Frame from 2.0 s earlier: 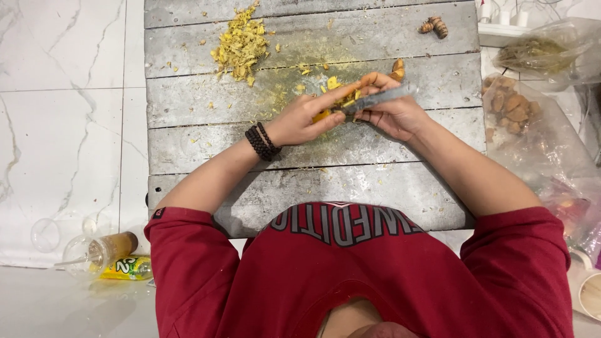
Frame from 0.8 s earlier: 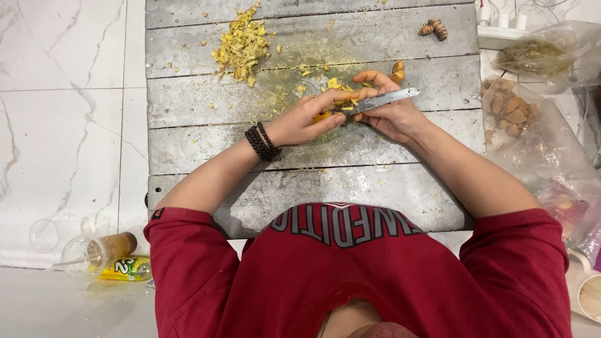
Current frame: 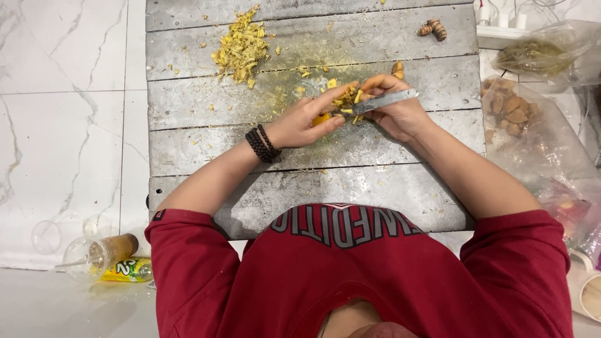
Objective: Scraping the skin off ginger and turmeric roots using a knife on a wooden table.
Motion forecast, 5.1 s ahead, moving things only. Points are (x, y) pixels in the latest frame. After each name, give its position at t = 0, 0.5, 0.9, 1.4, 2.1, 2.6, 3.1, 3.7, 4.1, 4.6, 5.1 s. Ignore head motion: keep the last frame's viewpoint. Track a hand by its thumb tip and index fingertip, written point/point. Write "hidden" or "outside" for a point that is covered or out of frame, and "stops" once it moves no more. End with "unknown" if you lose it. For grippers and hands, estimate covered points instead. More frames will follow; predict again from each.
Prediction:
left hand: (341, 118)/(352, 84) (343, 121)/(358, 93) (341, 119)/(357, 96) (346, 125)/(364, 91) (345, 123)/(361, 92) (344, 124)/(359, 96) (344, 119)/(361, 91) stops
right hand: (361, 98)/(364, 86) (360, 107)/(361, 80) (359, 112)/(364, 79) (360, 107)/(364, 77) stops

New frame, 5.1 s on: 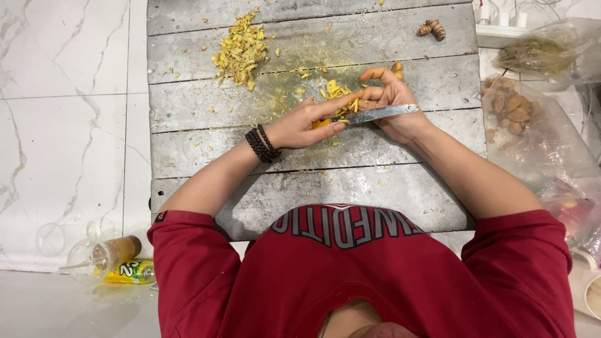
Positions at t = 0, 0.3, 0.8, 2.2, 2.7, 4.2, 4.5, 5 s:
knife with yellow handle: (362, 115) (362, 116) (362, 109) (342, 72) (338, 74) (367, 102) (362, 95) (370, 108)
left hand: (345, 125)/(363, 93) (345, 126)/(364, 96) (342, 121)/(360, 99) (324, 92)/(332, 76) (323, 95)/(324, 88) (353, 111)/(367, 86) (348, 105)/(363, 85) (355, 115)/(369, 84)
right hand: (358, 106)/(363, 77) (359, 108)/(365, 79) (356, 115)/(363, 81) (359, 98)/(357, 96) (358, 97)/(356, 95) (368, 103)/(367, 77) stops

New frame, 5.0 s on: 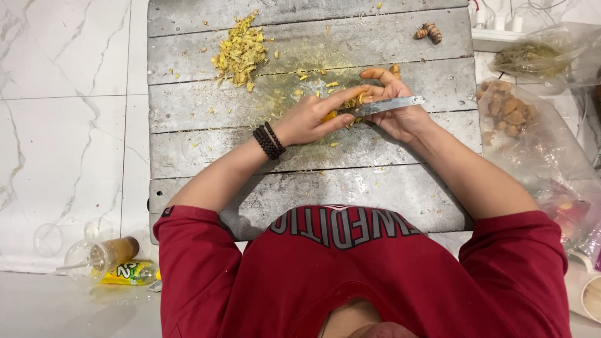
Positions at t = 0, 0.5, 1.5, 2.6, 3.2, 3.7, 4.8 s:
knife with yellow handle: (368, 109) (368, 111) (364, 105) (367, 110) (369, 103) (367, 107) (351, 79)
left hand: (353, 116)/(367, 86) (350, 118)/(364, 90) (348, 112)/(361, 83) (350, 120)/(363, 90) (348, 115)/(361, 95) (352, 117)/(365, 87) (339, 98)/(348, 69)
right hand: (365, 101)/(364, 75) (366, 104)/(362, 78) (365, 102)/(364, 73) (366, 103)/(360, 81) (364, 109)/(361, 80) (365, 99)/(363, 76) (342, 120)/(349, 101)

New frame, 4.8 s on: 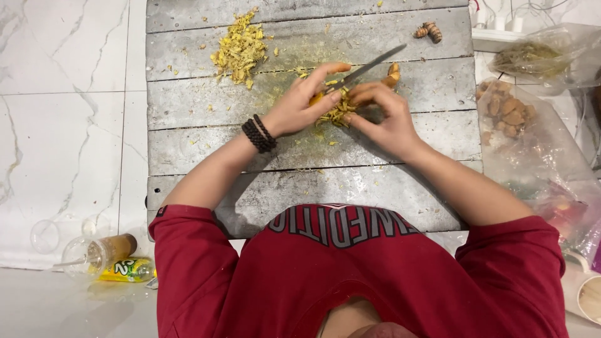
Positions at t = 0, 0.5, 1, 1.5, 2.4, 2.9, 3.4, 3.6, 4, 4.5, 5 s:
knife with yellow handle: (351, 77) (334, 94) (319, 106) (328, 114) (329, 111) (334, 103) (336, 102) (336, 102) (340, 98) (339, 93) (341, 100)
left hand: (339, 96)/(349, 67) (313, 105)/(322, 97) (294, 115)/(297, 104) (307, 120)/(311, 111) (304, 117)/(311, 107) (313, 99)/(312, 100) (317, 95)/(314, 98) (316, 91)/(314, 93) (318, 89)/(315, 93) (321, 89)/(320, 87) (315, 90)/(315, 97)
right hand: (342, 118)/(349, 100) (355, 105)/(355, 98) (363, 101)/(361, 99) (352, 85)/(350, 55) (355, 75)/(356, 43) (359, 73)/(363, 43) (362, 73)/(366, 46) (362, 74)/(366, 49) (364, 73)/(367, 48) stops

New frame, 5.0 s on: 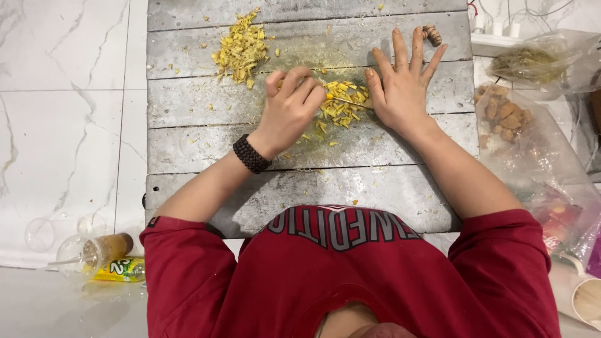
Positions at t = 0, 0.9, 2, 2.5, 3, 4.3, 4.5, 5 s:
knife with yellow handle: (343, 100) (337, 104) (322, 135) (333, 102) (335, 98) (334, 97) (335, 96) (336, 88)
left hand: (317, 91)/(317, 97) (314, 98)/(317, 95) (291, 136)/(295, 136) (315, 97)/(319, 93) (320, 86)/(321, 85) (317, 95)/(318, 89) (321, 84)/(320, 85) (322, 86)/(326, 79)
right hand: (367, 71)/(371, 51) (367, 70)/(370, 52) (347, 95)/(344, 74) (364, 70)/(365, 39) (369, 69)/(370, 40) (365, 70)/(368, 35) (366, 70)/(368, 36) (369, 68)/(371, 34)

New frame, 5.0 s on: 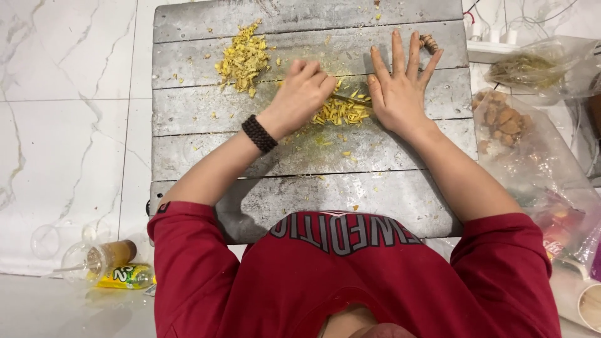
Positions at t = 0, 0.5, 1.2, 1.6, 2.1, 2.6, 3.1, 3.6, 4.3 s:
knife with yellow handle: (336, 96) (334, 101) (336, 96) (337, 92) (340, 101) (336, 111) stops
left hand: (322, 93)/(326, 87) (310, 93)/(314, 95) (322, 89)/(321, 91) (324, 89)/(323, 86) (321, 97)/(324, 96) (322, 104)/(320, 106) (296, 110)/(317, 104) (300, 115)/(319, 102) (295, 109)/(318, 100)
right hand: (368, 76)/(369, 43) (374, 69)/(377, 40) (369, 72)/(369, 44) (372, 72)/(374, 44) (373, 72)/(372, 55) stops

